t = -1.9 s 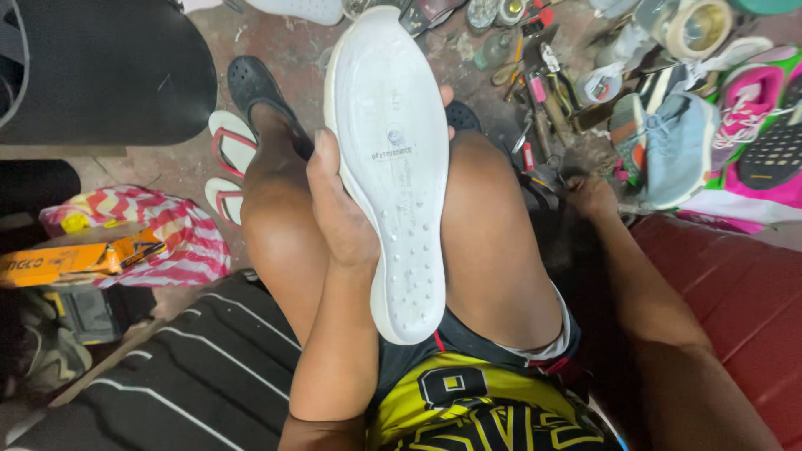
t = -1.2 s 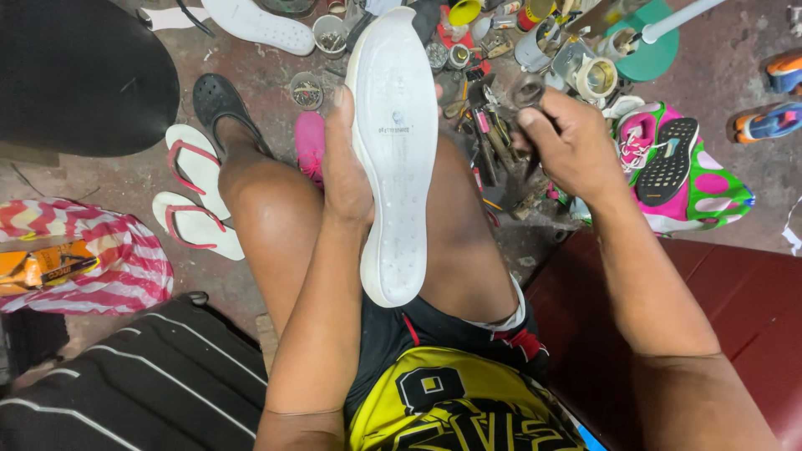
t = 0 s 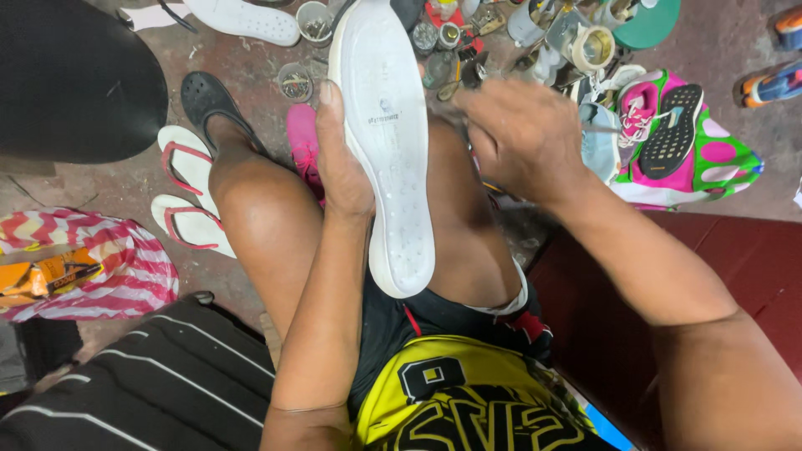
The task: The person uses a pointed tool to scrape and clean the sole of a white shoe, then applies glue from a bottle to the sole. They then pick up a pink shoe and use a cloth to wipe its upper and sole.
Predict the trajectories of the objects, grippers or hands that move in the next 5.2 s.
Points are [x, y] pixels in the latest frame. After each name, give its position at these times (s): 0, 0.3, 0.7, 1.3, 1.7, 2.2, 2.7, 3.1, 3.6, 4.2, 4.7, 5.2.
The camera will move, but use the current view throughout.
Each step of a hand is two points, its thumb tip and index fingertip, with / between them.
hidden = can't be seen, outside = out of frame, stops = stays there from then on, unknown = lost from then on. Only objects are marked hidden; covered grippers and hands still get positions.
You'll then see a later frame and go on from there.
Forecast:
metal scissors: [524, 121] [522, 128] [521, 161] [517, 150] [529, 100] [518, 75] [516, 84] [523, 30] [520, 82] [506, 156] [509, 135] [514, 159]
left hand: [318, 83]/[394, 59] [320, 85]/[398, 62] [324, 90]/[392, 59] [310, 93]/[382, 56] [314, 88]/[395, 60] [319, 80]/[398, 59] [324, 79]/[402, 61] [335, 84]/[412, 62] [324, 78]/[399, 57] [311, 79]/[394, 47] [308, 81]/[391, 50] [300, 83]/[385, 59]
right hand: [479, 118]/[465, 106] [474, 129]/[464, 115] [470, 152]/[467, 141] [463, 148]/[463, 141] [494, 96]/[492, 84] [476, 75]/[477, 67] [469, 73]/[461, 61] [476, 58]/[467, 52] [468, 93]/[467, 80] [457, 155]/[458, 146] [450, 145]/[453, 135] [453, 168]/[457, 163]

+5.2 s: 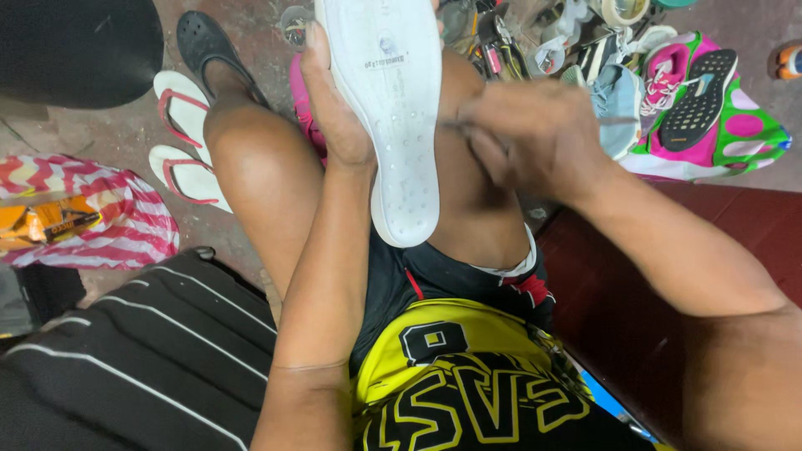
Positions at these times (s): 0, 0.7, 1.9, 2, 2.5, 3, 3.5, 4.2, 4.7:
white shoe sole: [391, 94] [393, 88] [395, 80] [391, 80] [372, 84] [381, 77] [382, 76] [327, 48] [333, 20]
metal scissors: [533, 123] [532, 98] [540, 139] [538, 153] [555, 103] [537, 158] [538, 170] [513, 105] [565, 117]
left hand: [300, 27]/[396, 3] [301, 19]/outside [305, 36]/[363, 32] [287, 35]/[342, 24] [278, 32]/[347, 16] [321, 51]/[352, 48] [288, 48]/[310, 26] [291, 88]/[409, 37] [291, 62]/[395, 28]
right hand: [466, 132]/[470, 126] [472, 109]/[475, 107] [468, 136]/[481, 136] [468, 155]/[471, 151] [513, 116]/[542, 110] [476, 172]/[468, 161] [480, 184]/[476, 173] [470, 133]/[477, 104] [483, 128]/[482, 105]

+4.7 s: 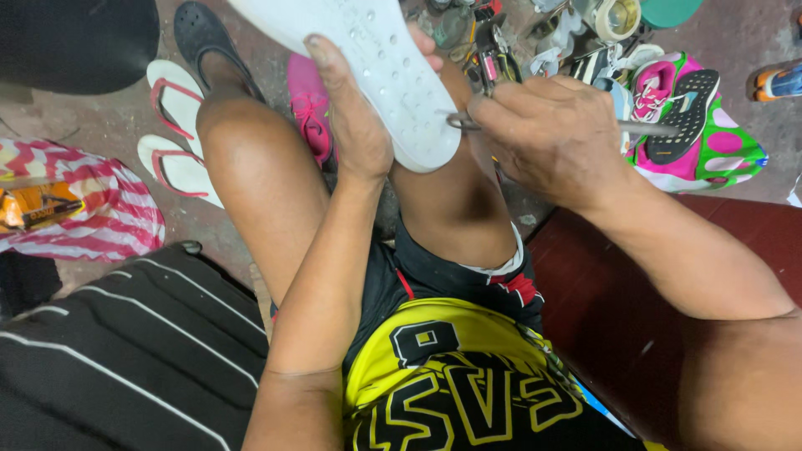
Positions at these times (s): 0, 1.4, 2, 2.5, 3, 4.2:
white shoe sole: [345, 25] [420, 52] [408, 49] [414, 54] [288, 71] [401, 216]
metal scissors: [561, 127] [574, 119] [565, 127] [579, 126] [521, 107] [574, 106]
left hand: [303, 62]/[402, 37] [371, 32]/[447, 56] [348, 43]/[434, 46] [381, 58]/[440, 58] [317, 129]/[373, 42] [438, 124]/[400, 97]
right hand: [483, 134]/[484, 113] [494, 122]/[502, 113] [495, 124]/[502, 117] [500, 142]/[504, 131] [478, 121]/[484, 88] [482, 112]/[500, 105]

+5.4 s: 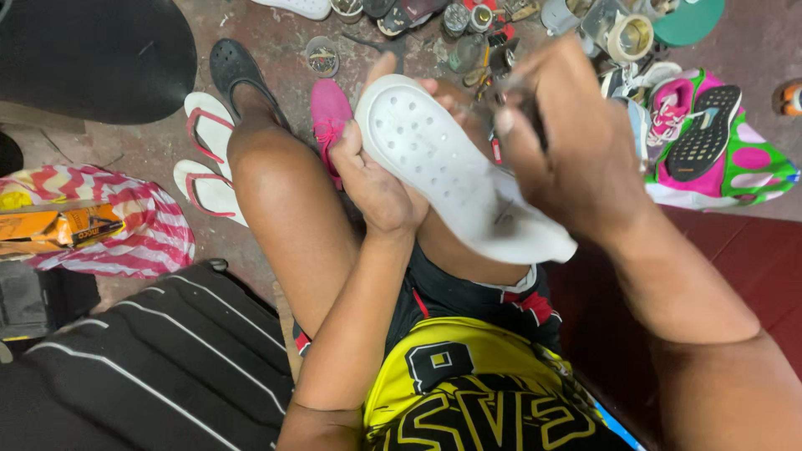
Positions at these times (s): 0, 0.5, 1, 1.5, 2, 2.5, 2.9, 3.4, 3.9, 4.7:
white shoe sole: [457, 173] [454, 168] [450, 168] [451, 169] [450, 169] [449, 168] [450, 170] [450, 159] [445, 157] [438, 148]
metal scissors: [539, 113] [490, 135] [494, 148] [482, 127] [478, 127] [488, 134] [499, 154] [517, 137] [512, 143] [476, 149]
left hand: [342, 123]/[389, 63] [346, 122]/[392, 83] [341, 122]/[383, 85] [337, 120]/[382, 89] [335, 119]/[383, 83] [342, 121]/[386, 85] [339, 124]/[384, 87] [336, 129]/[378, 89] stops
right hand: [491, 123]/[508, 96] [428, 132]/[443, 118] [424, 145]/[428, 138] [414, 119]/[419, 113] [403, 132]/[417, 121] [431, 138]/[444, 130] [439, 135]/[455, 128] [462, 134]/[473, 127] [444, 133]/[459, 124] [425, 127]/[442, 119]

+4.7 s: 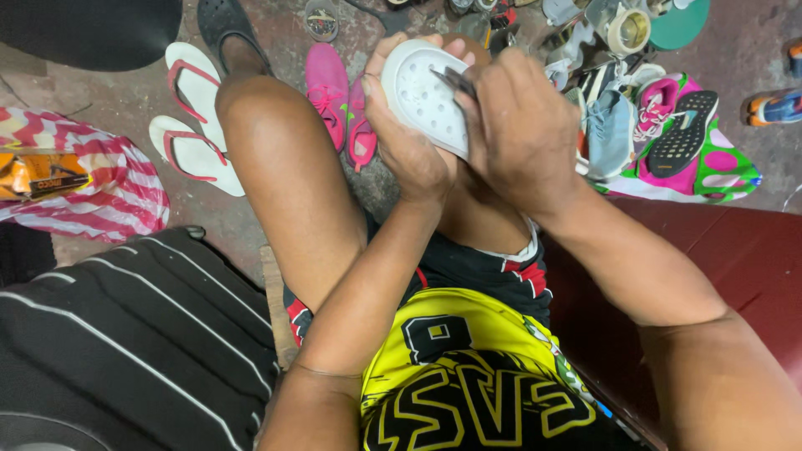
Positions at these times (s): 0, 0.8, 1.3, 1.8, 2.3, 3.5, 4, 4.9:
white shoe sole: [461, 120] [461, 118] [465, 121] [466, 120] [463, 136] [430, 112] [409, 118] [376, 73]
metal scissors: [511, 119] [516, 114] [497, 125] [498, 135] [677, 50] [556, 119] [542, 109] [478, 156]
left hand: [358, 85]/[403, 47] [359, 79]/[404, 41] [357, 83]/[403, 47] [355, 81]/[400, 44] [345, 67]/[398, 28] [294, 67]/[346, 19] [254, 70]/[312, 19] [375, 30]/[349, 23]
right hand: [460, 92]/[481, 84] [439, 102]/[460, 93] [443, 104]/[455, 90] [433, 99]/[449, 85] [572, 65]/[578, 47] [484, 102]/[502, 88] [511, 96]/[517, 92] [473, 164]/[488, 163]

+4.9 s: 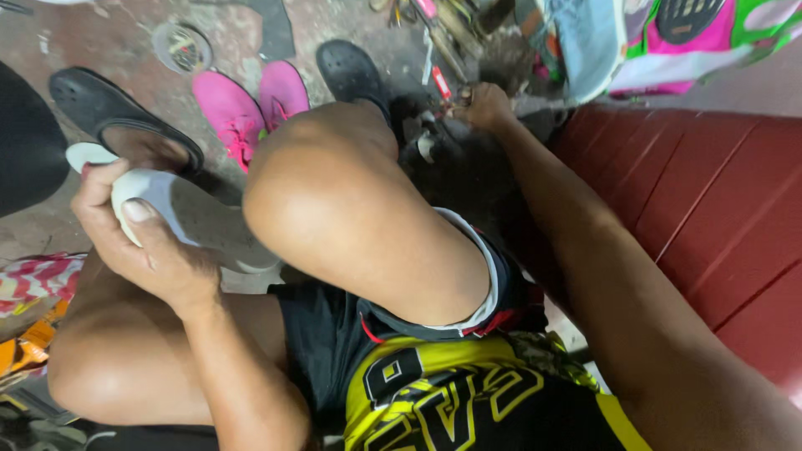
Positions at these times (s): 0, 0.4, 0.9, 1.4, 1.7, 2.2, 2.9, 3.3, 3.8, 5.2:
white shoe sole: [194, 223] [216, 200] [205, 225] [184, 298] [257, 283] [273, 274] [287, 293] [241, 298] [241, 302] [197, 228]
metal scissors: [451, 103] [421, 100] hidden hidden hidden hidden hidden hidden hidden hidden
small white cloth: [426, 140] [426, 140] [406, 157] [323, 227] [139, 421] [167, 400] [84, 445] [127, 450] [19, 422] [97, 387]
left hand: [135, 207]/[127, 176] [140, 178]/[150, 158] [5, 256]/[81, 172] outside [35, 245]/[100, 186] [86, 229]/[153, 175] [91, 232]/[156, 180] [36, 264]/[112, 205] [62, 259]/[135, 204] [132, 248]/[191, 192]
right hand: [448, 118]/[467, 105] [438, 111]/[447, 95] [432, 109]/[430, 97] [407, 192]/[400, 183] [239, 325]/[210, 333] [249, 298]/[212, 309] [172, 328]/[148, 334] [206, 347]/[174, 356] [151, 301]/[133, 315] [185, 265]/[172, 273]

